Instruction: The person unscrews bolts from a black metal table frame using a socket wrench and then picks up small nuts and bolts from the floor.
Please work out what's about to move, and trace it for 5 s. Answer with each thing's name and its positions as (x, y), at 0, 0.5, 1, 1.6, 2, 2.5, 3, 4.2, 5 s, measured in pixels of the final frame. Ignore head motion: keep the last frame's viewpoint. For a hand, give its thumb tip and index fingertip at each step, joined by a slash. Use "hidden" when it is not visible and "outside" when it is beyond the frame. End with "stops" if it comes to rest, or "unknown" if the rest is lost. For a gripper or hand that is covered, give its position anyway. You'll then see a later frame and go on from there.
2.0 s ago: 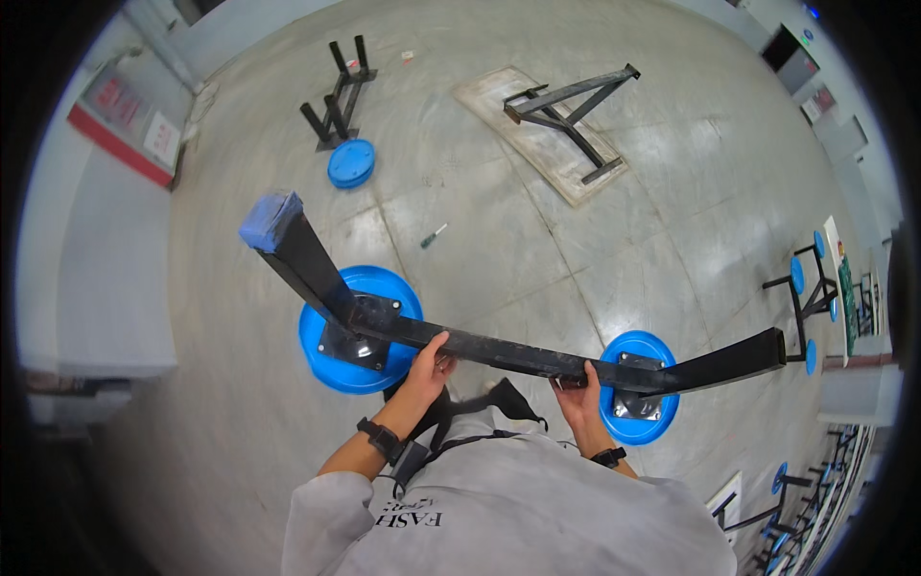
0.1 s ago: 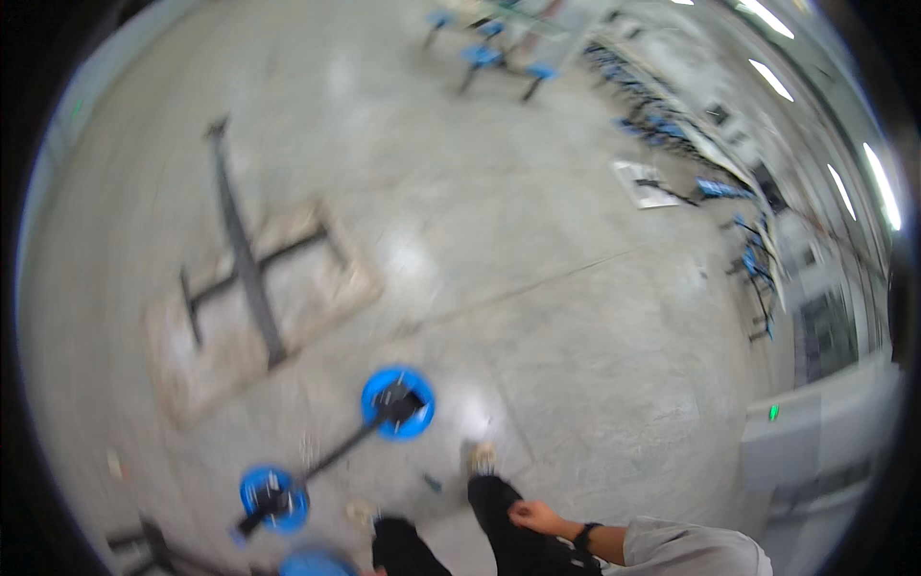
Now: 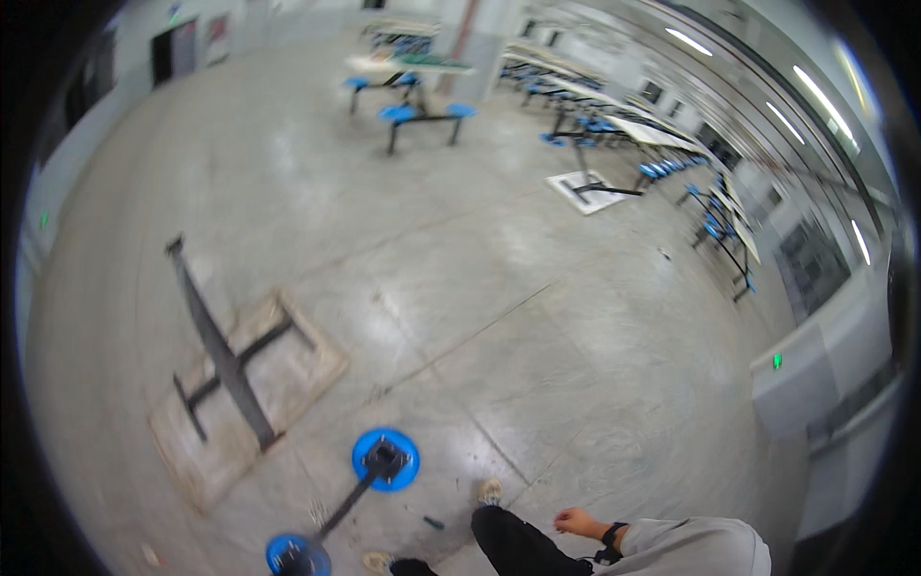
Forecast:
socket wrench with black handle: (663, 253) (663, 253) (663, 253) (663, 253) (663, 253) (663, 253) (663, 253) (671, 249) (701, 184)
silver combination wrench: hidden hidden hidden hidden hidden hidden (693, 194) (673, 218) (684, 139)
left hand: outside (562, 429)/(557, 431) (613, 276)/(604, 275) (650, 224)/(649, 224) (644, 214)/(642, 217) (682, 187)/(680, 188) (669, 193)/(666, 193) (665, 230)/(665, 231) (675, 153)/(675, 154)
right hand: (561, 521)/(561, 523) (676, 418)/(671, 426) (688, 387)/(685, 389) (693, 314)/(693, 317) (704, 239)/(702, 240) (707, 235)/(705, 237) (711, 216)/(710, 218) (673, 238)/(672, 239) (702, 174)/(703, 176)

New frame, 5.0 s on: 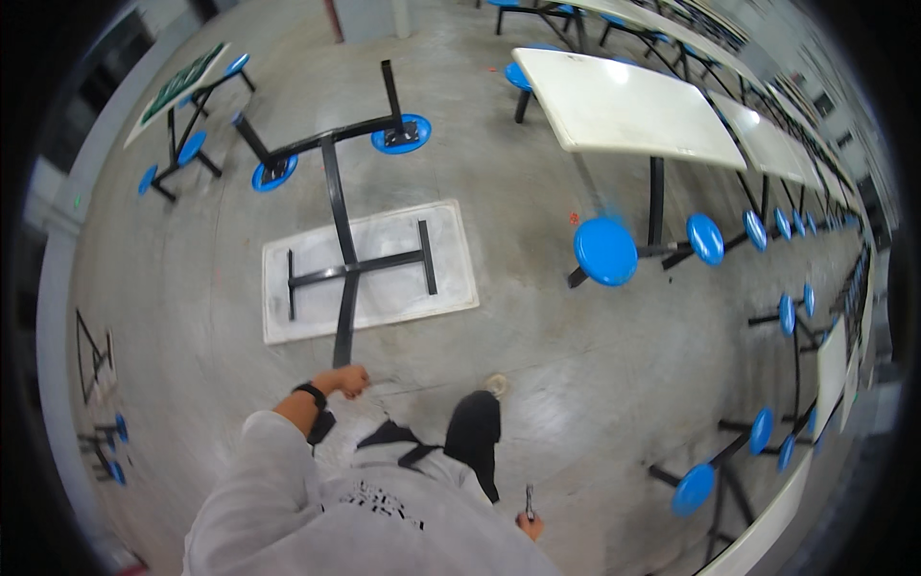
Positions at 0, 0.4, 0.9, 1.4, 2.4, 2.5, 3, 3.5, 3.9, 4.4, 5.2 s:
socket wrench with black handle: (530, 510) (563, 259) (502, 56) outside (319, 28) (314, 33) (299, 53) (305, 85) (311, 92) (314, 103) (340, 132)
silver combination wrench: (374, 382) (368, 258) (420, 36) outside outside (314, 1) (317, 61) (332, 125) (331, 133) (332, 126) (346, 132)
left hand: (367, 388)/(361, 394) (363, 319)/(366, 325) (422, 74)/(421, 79) outside (321, 15)/(322, 16) (321, 20)/(321, 22) (328, 82)/(328, 86) (341, 140)/(338, 143) (342, 144)/(337, 146) (341, 134)/(335, 144) (343, 134)/(336, 139)
right hand: (519, 512)/(518, 518) (560, 240)/(562, 250) (490, 34)/(487, 36) outside (318, 13)/(317, 18) (315, 19)/(315, 23) (301, 51)/(301, 53) (308, 84)/(308, 86) (313, 91)/(314, 94) (316, 102)/(317, 105) (337, 126)/(337, 128)

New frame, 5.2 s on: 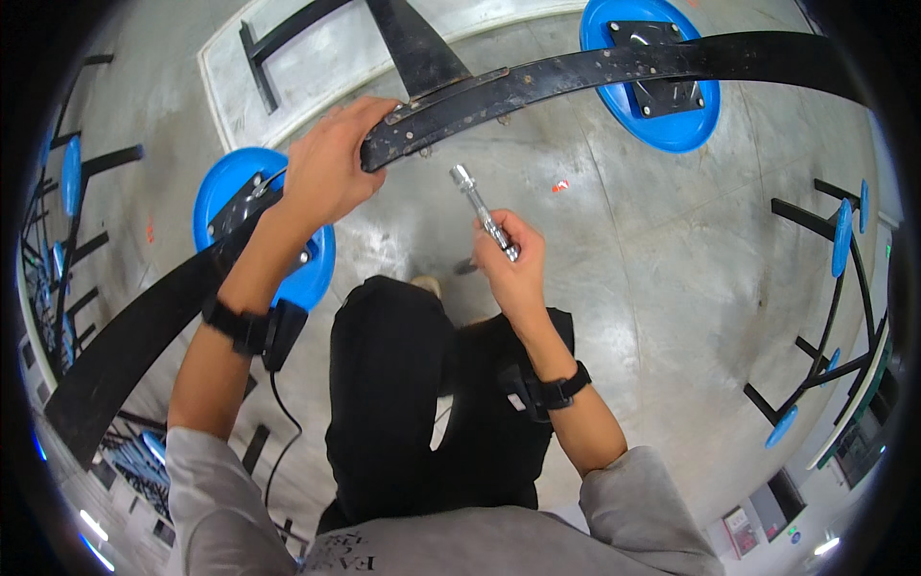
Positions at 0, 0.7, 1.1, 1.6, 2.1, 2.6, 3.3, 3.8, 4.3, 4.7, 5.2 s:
socket wrench with black handle: (501, 248) (414, 303) (411, 312) (393, 312) (411, 330) (428, 325) (454, 294) (442, 300) (423, 307) (430, 325) (401, 338)
silver combination wrench: (319, 148) (300, 213) (291, 223) (284, 222) hidden hidden hidden (289, 244) (278, 238) stops
left hand: (376, 158)/(399, 104) (363, 227)/(378, 170) (353, 244)/(366, 181) (343, 246)/(354, 183) (353, 252)/(368, 188) (361, 262)/(372, 193) (354, 261)/(366, 195) (344, 271)/(353, 200) stops
right hand: (481, 235)/(477, 228) (425, 272)/(419, 255) (417, 286)/(416, 278) (404, 285)/(402, 282) (422, 303)/(418, 293) (433, 296)/(428, 292) (431, 293)/(429, 293) (426, 301)/(426, 292) (412, 306)/(423, 304) (407, 327)/(414, 300) (425, 302)/(418, 302)

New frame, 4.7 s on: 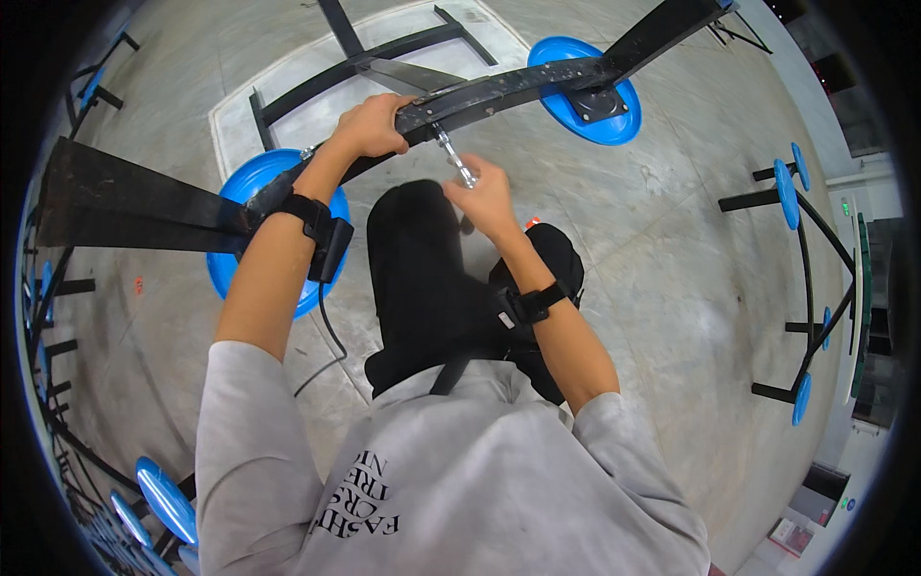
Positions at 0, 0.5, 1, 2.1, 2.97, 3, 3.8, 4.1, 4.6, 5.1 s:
socket wrench with black handle: (469, 184) (445, 198) (441, 183) (470, 195) (495, 223) (481, 234) (436, 195) (443, 177) (473, 178) (473, 195)
silver combination wrench: (355, 125) (358, 116) (364, 106) (355, 137) (349, 129) (350, 131) (353, 122) stops
left hand: (402, 149)/(411, 104) (402, 140)/(413, 98) (412, 127)/(423, 87) (403, 155)/(414, 108) (399, 152)/(411, 106) (399, 151)/(412, 105) (402, 143)/(411, 98) (406, 142)/(418, 100) (407, 139)/(425, 100) (404, 144)/(416, 102)
right hand: (452, 184)/(456, 165) (467, 154)/(462, 155) (470, 141)/(461, 136) (458, 179)/(452, 176) (487, 203)/(477, 201) (489, 199)/(477, 198) (466, 157)/(457, 151) (475, 149)/(464, 142) (461, 165)/(457, 160) (459, 183)/(467, 174)

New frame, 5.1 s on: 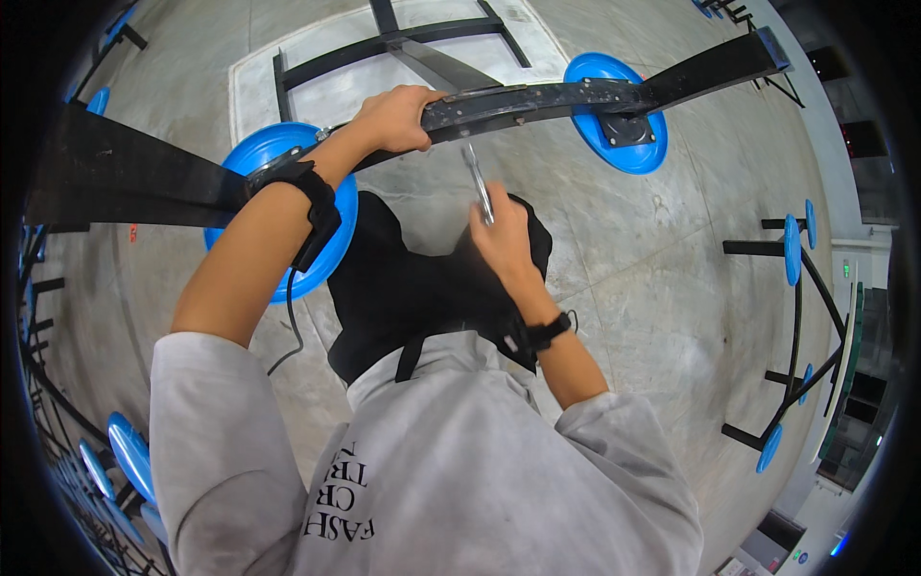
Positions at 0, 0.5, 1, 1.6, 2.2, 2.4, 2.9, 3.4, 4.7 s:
socket wrench with black handle: (486, 212) (483, 238) (457, 216) (453, 204) (487, 190) (484, 194) (536, 219) (460, 216) (490, 233)
right hand: (474, 197)/(484, 188) (503, 198)/(488, 199) (494, 178)/(485, 174) (486, 171)/(478, 167) (480, 185)/(484, 179) (475, 187)/(482, 180) (527, 194)/(517, 191) (493, 173)/(477, 173) (512, 186)/(495, 188)

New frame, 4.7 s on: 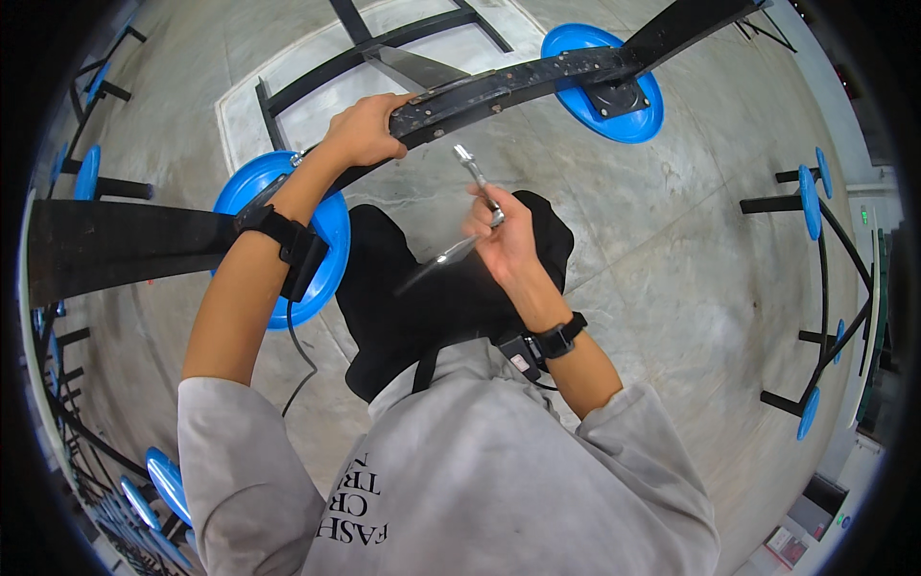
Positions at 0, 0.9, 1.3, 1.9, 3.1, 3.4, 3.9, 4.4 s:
socket wrench with black handle: (473, 239) (432, 216) (464, 188) (499, 219) (474, 190) (547, 238) (612, 264) (700, 279)
silver combination wrench: (350, 130) (348, 129) (346, 130) (352, 130) (364, 123) (348, 129) (374, 106) (480, 40)
left hand: (399, 153)/(411, 103) (399, 151)/(412, 103) (397, 153)/(416, 103) (404, 153)/(416, 104) (415, 148)/(428, 99) (401, 153)/(421, 100) (388, 118)/(396, 112) (474, 39)/(473, 33)
right hand: (491, 186)/(473, 191) (467, 167)/(451, 167) (462, 185)/(464, 176) (481, 199)/(470, 200) (467, 182)/(471, 178) (533, 227)/(533, 216) (595, 251)/(592, 238) (691, 261)/(687, 251)

